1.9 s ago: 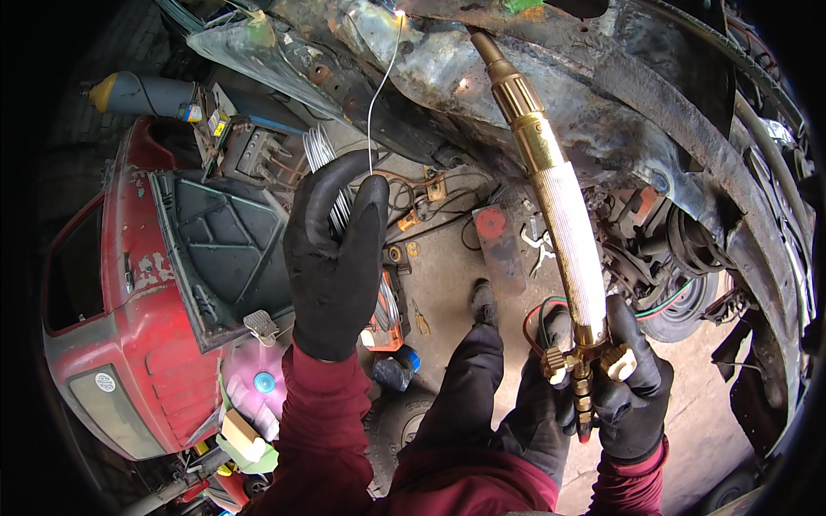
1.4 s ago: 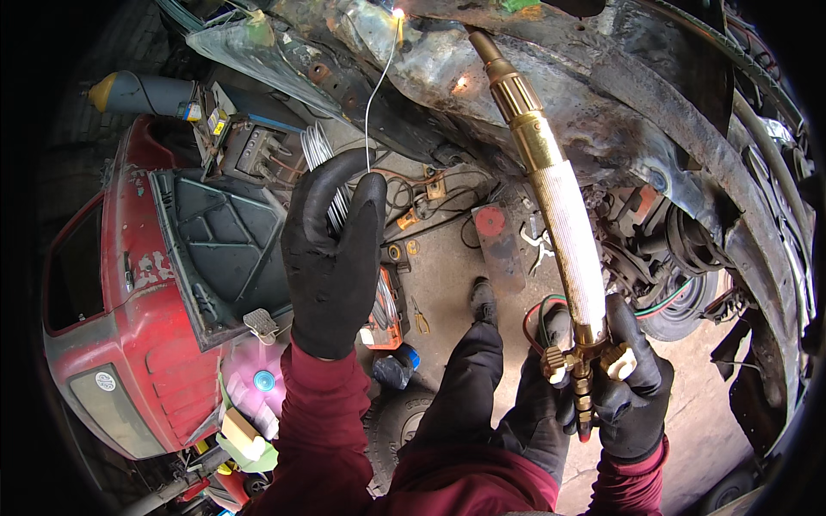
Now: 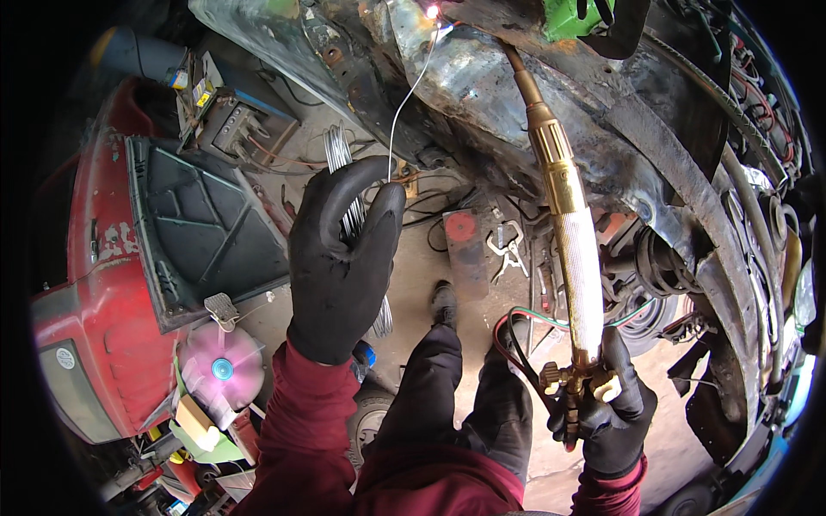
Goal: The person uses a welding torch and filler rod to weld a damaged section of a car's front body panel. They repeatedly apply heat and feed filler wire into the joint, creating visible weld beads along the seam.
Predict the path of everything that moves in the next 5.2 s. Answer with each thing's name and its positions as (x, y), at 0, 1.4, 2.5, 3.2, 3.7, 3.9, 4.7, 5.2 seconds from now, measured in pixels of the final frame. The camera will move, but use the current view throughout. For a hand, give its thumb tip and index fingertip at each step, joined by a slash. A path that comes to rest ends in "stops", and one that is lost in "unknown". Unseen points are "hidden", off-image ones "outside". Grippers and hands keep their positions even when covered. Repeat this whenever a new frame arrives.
brass gas welding torch: (572, 227) (559, 208) (559, 212) (574, 254) (569, 214) (564, 210) (565, 211) (575, 240)
coil of silver filler wire: (354, 222) (348, 205) (349, 201) (359, 229) (357, 206) (355, 200) (356, 200) (352, 216)
left hand: (388, 201)/(381, 174) (384, 179)/(376, 154) (387, 170)/(379, 143) (393, 208)/(386, 179) (386, 179)/(385, 151) (387, 174)/(385, 149) (391, 177)/(381, 152) (389, 195)/(381, 168)
right hand: (572, 402)/(598, 334) (569, 394)/(583, 317) (560, 389)/(581, 321) (576, 436)/(604, 357) (561, 389)/(590, 320) (556, 393)/(580, 326) (557, 388)/(579, 328) (570, 418)/(589, 346)

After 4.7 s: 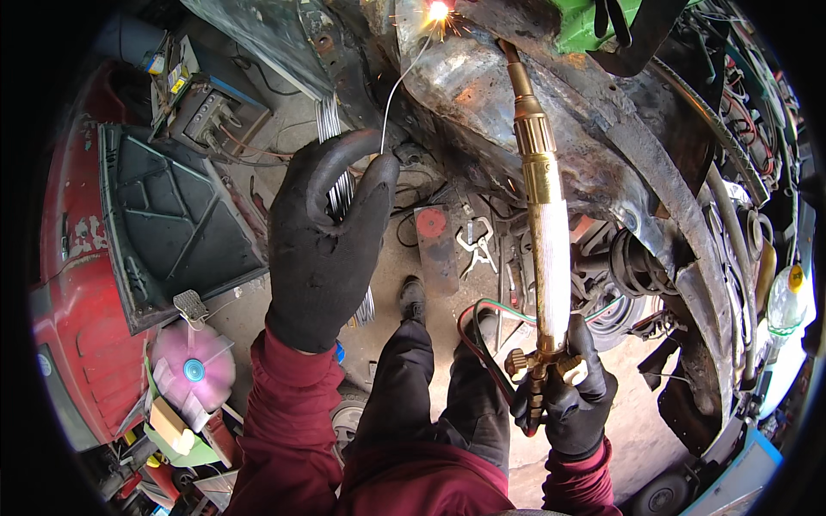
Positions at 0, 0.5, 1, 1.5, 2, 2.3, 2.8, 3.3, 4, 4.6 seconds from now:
brass gas welding torch: (547, 214) (556, 243) (552, 217) (551, 217) (554, 226) (558, 243) (550, 215) stops
coil of silver filler wire: (341, 199) (337, 216) (339, 197) (339, 196) (345, 206) (343, 214) (340, 195) (337, 195) (339, 191) (340, 189)
left hand: (379, 175)/(369, 148) (377, 195)/(369, 166) (379, 177)/(369, 150) (379, 176)/(370, 150) (383, 184)/(376, 160) (380, 195)/(374, 167) (378, 174)/(371, 150) (376, 171)/(369, 147) (380, 167)/(372, 142) (380, 165)/(374, 142)
right hand: (540, 386)/(558, 328) (554, 415)/(568, 345) (545, 389)/(562, 327) (545, 387)/(561, 329) (546, 396)/(567, 333) (551, 411)/(572, 344) (549, 387)/(561, 328) (546, 391)/(561, 329) stops

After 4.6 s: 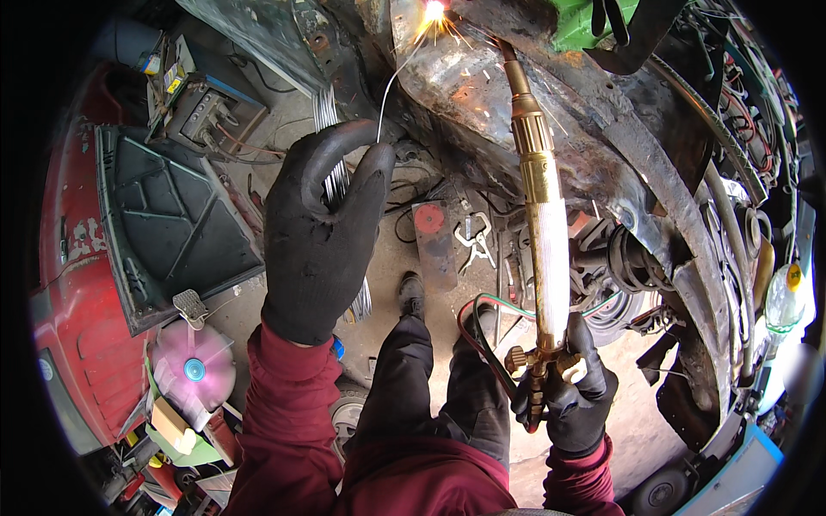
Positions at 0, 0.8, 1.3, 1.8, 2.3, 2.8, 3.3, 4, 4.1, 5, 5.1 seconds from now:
coil of silver filler wire: (337, 188) (337, 186) (338, 183) (340, 182) (340, 182) (343, 180) (343, 181) (359, 187) (359, 188) (363, 181) (362, 181)
left hand: (377, 164)/(370, 141) (378, 161)/(371, 138) (378, 157)/(371, 137) (381, 154)/(373, 135) (382, 156)/(373, 134) (385, 153)/(375, 132) (385, 153)/(378, 134) (400, 159)/(388, 140) (400, 158)/(388, 140) (403, 151)/(394, 136) (403, 150)/(393, 130)
right hand: (539, 390)/(559, 323) (531, 383)/(553, 321) (527, 389)/(559, 317) (519, 389)/(554, 320) (523, 387)/(550, 323) (519, 382)/(549, 323) (512, 382)/(548, 324) (528, 384)/(560, 330) stops

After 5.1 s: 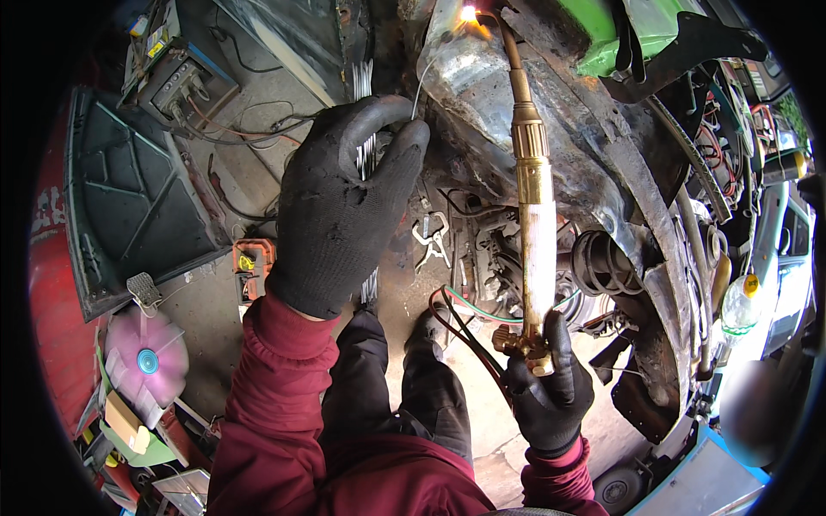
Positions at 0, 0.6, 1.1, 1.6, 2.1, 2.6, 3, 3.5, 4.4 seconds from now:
brass gas welding torch: (537, 209) (538, 208) (537, 209) (534, 208) (478, 262) (427, 338) (425, 335) (416, 312) (411, 291)
coil of silver filler wire: (366, 163) (366, 166) (364, 181) (357, 198) (319, 281) (358, 374) (367, 382) (375, 367) (339, 351)
left hand: (416, 137)/(404, 117) (415, 142)/(402, 121) (413, 158)/(400, 134) (395, 172)/(389, 147) (338, 273)/(334, 256) (363, 347)/(355, 338) (368, 355)/(357, 345) (372, 331)/(374, 313) (343, 327)/(333, 320)
right hand: (506, 371)/(542, 317) (516, 365)/(548, 314) (519, 360)/(552, 311) (509, 368)/(541, 314) (480, 393)/(505, 348) (471, 427)/(470, 406) (466, 433)/(465, 415) (444, 421)/(447, 398) (426, 383)/(442, 347)

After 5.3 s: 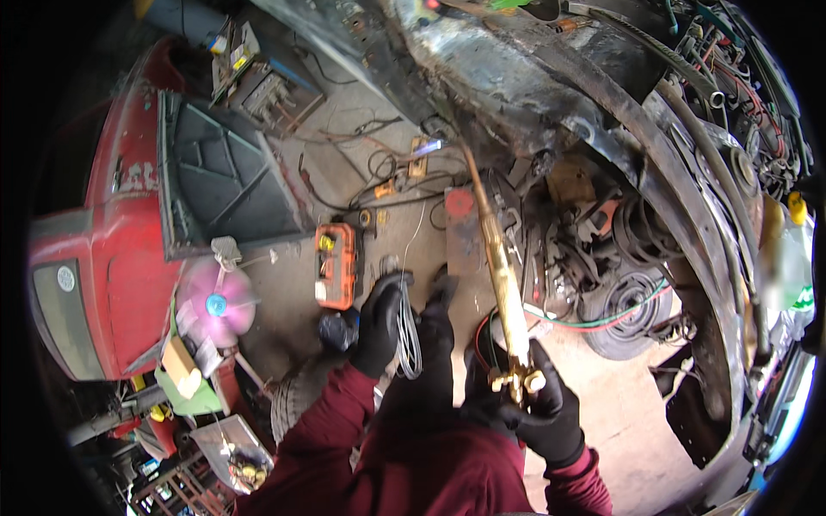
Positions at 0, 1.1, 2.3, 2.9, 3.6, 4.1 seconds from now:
brass gas welding torch: (499, 268) (561, 411) outside (417, 314) (461, 248) (535, 230)
coil of silver filler wire: (407, 325) (454, 455) outside (368, 480) (250, 268) (315, 259)
left hand: (391, 293)/(403, 275) (473, 453)/(505, 432) outside (366, 485)/(363, 476) (251, 272)/(287, 240) (300, 249)/(332, 200)
right hand: (497, 411)/(529, 341) outside/(593, 443) outside (454, 484)/(494, 387) (460, 436)/(504, 351) (520, 385)/(550, 320)

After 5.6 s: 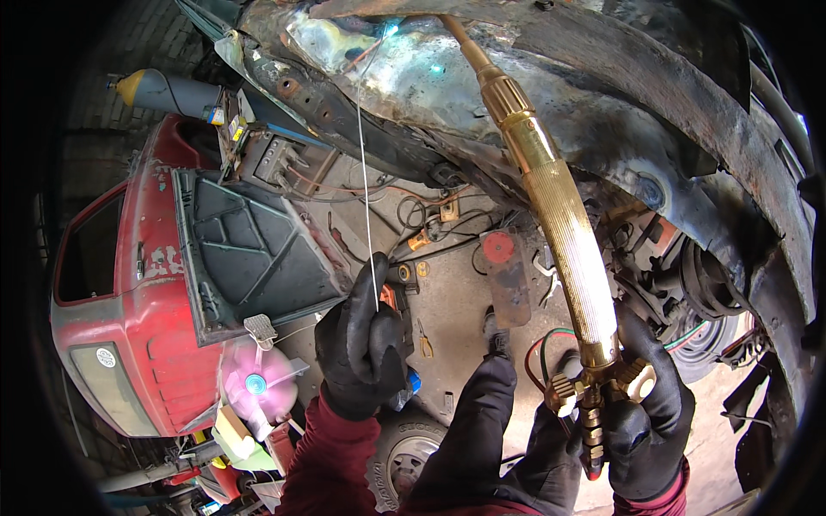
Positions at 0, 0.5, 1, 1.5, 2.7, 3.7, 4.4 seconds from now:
brass gas welding torch: (563, 219) (569, 204) (571, 204) (569, 203) (565, 201) (561, 202) (562, 218)
left hand: (378, 327)/(369, 254) (373, 328)/(369, 258) (380, 328)/(370, 261) (376, 323)/(366, 255) (371, 322)/(366, 250) (369, 322)/(366, 251) (374, 340)/(372, 272)
right hand: (633, 416)/(623, 315) (643, 406)/(630, 315) (648, 408)/(630, 314) (656, 408)/(629, 315) (660, 393)/(622, 310) (651, 399)/(617, 310) (616, 423)/(627, 326)

